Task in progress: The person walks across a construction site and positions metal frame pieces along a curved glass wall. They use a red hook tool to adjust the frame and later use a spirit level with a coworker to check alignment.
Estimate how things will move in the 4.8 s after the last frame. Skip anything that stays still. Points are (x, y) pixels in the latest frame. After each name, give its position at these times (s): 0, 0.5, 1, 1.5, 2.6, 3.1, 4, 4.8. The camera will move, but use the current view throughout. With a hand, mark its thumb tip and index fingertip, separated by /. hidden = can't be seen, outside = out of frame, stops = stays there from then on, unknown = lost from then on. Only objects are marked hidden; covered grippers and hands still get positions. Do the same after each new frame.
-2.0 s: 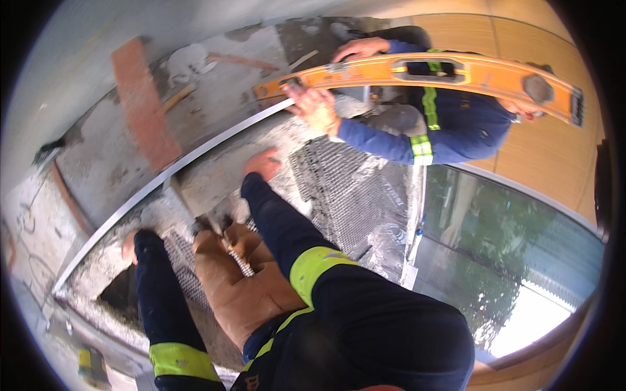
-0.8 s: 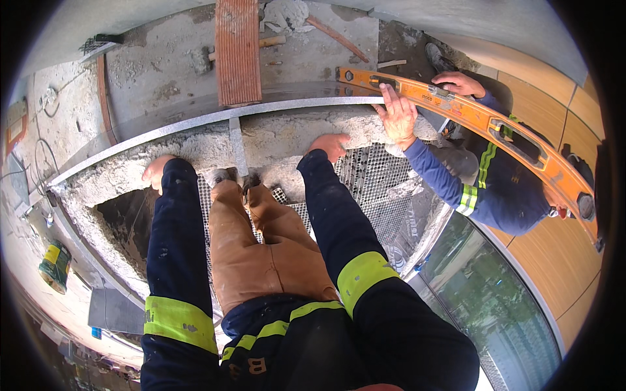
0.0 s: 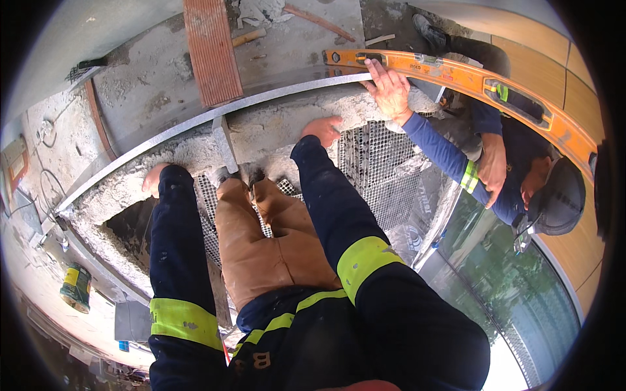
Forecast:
left hand: (148, 184)/(145, 200) (146, 180)/(143, 195) (140, 174)/(134, 188) (144, 141)/(132, 152) (300, 167)/(272, 171) (384, 257)/(367, 249) (377, 278)/(373, 273) (372, 249)/(373, 239)
right hand: (342, 119)/(331, 134) (341, 119)/(331, 133) (338, 117)/(331, 130) (324, 213)/(325, 210) (288, 286)/(286, 285) (295, 311)/(291, 308) (256, 315)/(254, 311) (268, 323)/(267, 324)

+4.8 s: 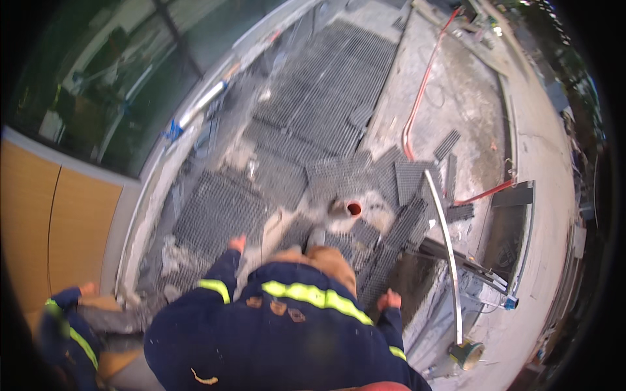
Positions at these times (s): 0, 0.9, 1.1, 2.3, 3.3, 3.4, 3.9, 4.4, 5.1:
left hand: (246, 239)/(240, 241) (226, 172)/(227, 181) (245, 81)/(245, 87) (303, 4)/(302, 8) (382, 71)/(386, 72) (376, 75)/(379, 74) (387, 98)/(389, 97) (374, 73)/(377, 73) (370, 68)/(372, 63)
right hand: (389, 290)/(388, 295) (372, 162)/(370, 165) (374, 99)/(374, 102) (378, 16)/(380, 17) (330, 13)/(332, 14) (325, 19)/(327, 20) (253, 25)/(253, 26) (216, 93)/(216, 91) (194, 77)/(197, 77)

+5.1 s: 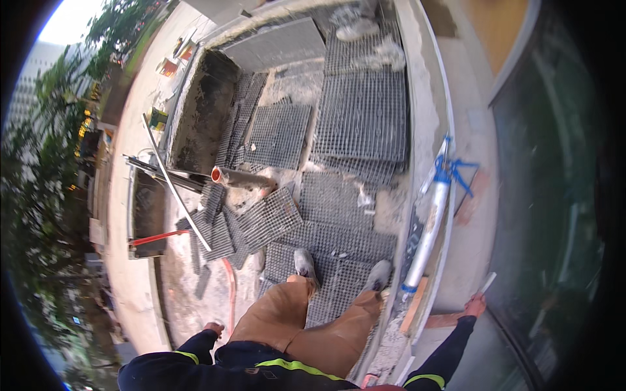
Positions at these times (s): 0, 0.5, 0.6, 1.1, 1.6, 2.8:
small gray stone strip: (486, 285) (468, 143) (426, 138) (274, 103) (334, 3) outside
left hand: (223, 327)/(222, 333) (226, 240)/(229, 242) (229, 212)/(233, 214) (222, 93)/(223, 87) (238, 65)/(234, 62) (233, 58)/(234, 63)
right hand: (481, 292)/(476, 296) (445, 164)/(437, 162) (372, 137)/(373, 140) (237, 78)/(235, 63) outside (329, 28)/(329, 30)

